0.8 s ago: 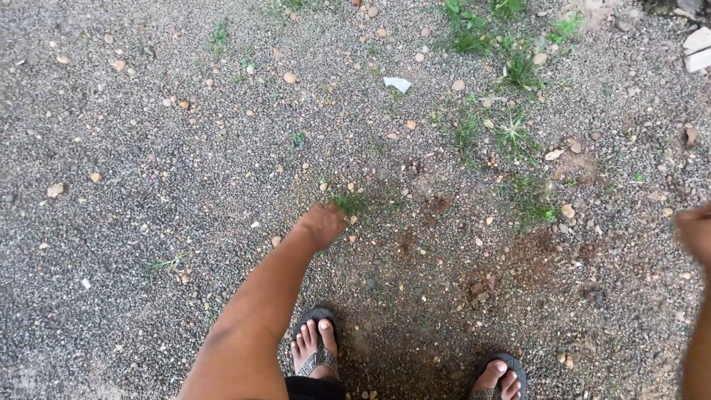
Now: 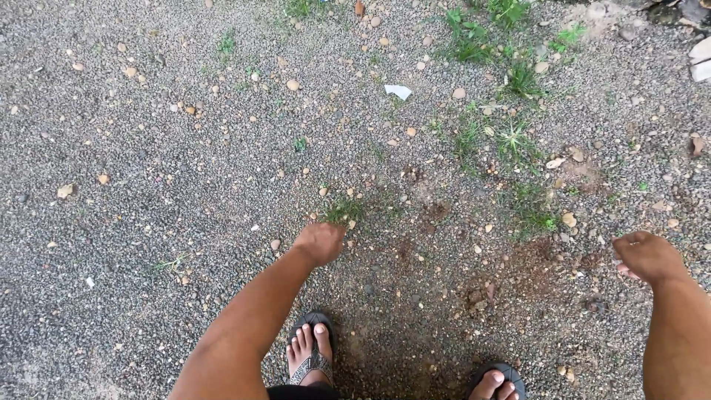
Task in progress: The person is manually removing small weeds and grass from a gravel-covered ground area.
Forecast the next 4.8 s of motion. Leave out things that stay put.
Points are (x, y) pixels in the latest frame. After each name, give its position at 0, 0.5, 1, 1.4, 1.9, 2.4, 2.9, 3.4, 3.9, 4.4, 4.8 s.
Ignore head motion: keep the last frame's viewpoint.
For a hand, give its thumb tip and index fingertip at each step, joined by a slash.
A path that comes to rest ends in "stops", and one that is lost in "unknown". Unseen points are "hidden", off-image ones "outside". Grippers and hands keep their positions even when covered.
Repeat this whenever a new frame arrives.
green grass tuft with soil on its roots: (341, 212) (341, 212) (347, 210) (347, 209) (347, 211) (345, 212) (311, 218) (311, 219) (408, 292) stops
left hand: (336, 240)/(334, 245) (327, 247)/(353, 227) (324, 228)/(341, 204) (334, 223)/(334, 216) (329, 226)/(324, 223) (332, 227)/(328, 224) (291, 230)/(299, 221) (293, 236)/(292, 232) (347, 237)/(379, 219) (355, 215)/(353, 208) (351, 217)/(352, 211)
right hand: (615, 238)/(616, 245) (610, 241)/(606, 250) (614, 249)/(614, 254) (629, 263)/(626, 270) (639, 272)/(637, 279) (636, 262)/(635, 268) (617, 230)/(613, 239) (611, 236)/(615, 242) (607, 232)/(605, 244) (612, 247)/(612, 249) (624, 257)/(619, 260)

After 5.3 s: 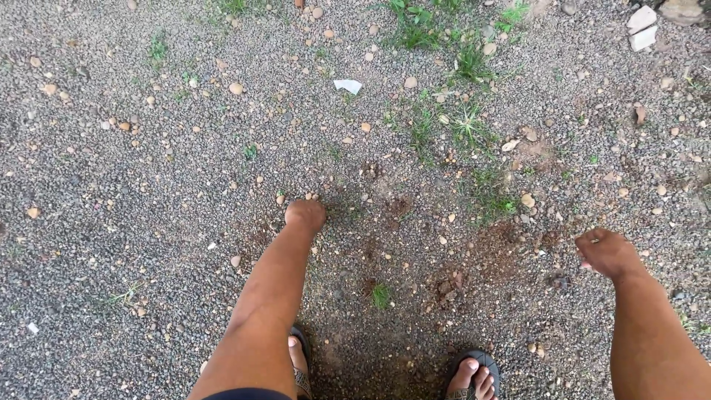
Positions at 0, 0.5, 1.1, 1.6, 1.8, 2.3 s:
small grass clump with muddy roots: (325, 209) (325, 206) (314, 200) (314, 227) (330, 221) (372, 241)
left hand: (305, 230)/(310, 222) (311, 223)/(309, 225) (285, 213)/(297, 201) (305, 241)/(303, 238) (312, 240)/(313, 236) (357, 258)/(360, 245)
right hand: (580, 238)/(578, 241) (587, 244)/(584, 248) (571, 218)/(575, 217) (573, 218)/(576, 218) (575, 216)/(578, 211) (573, 212)/(565, 214)

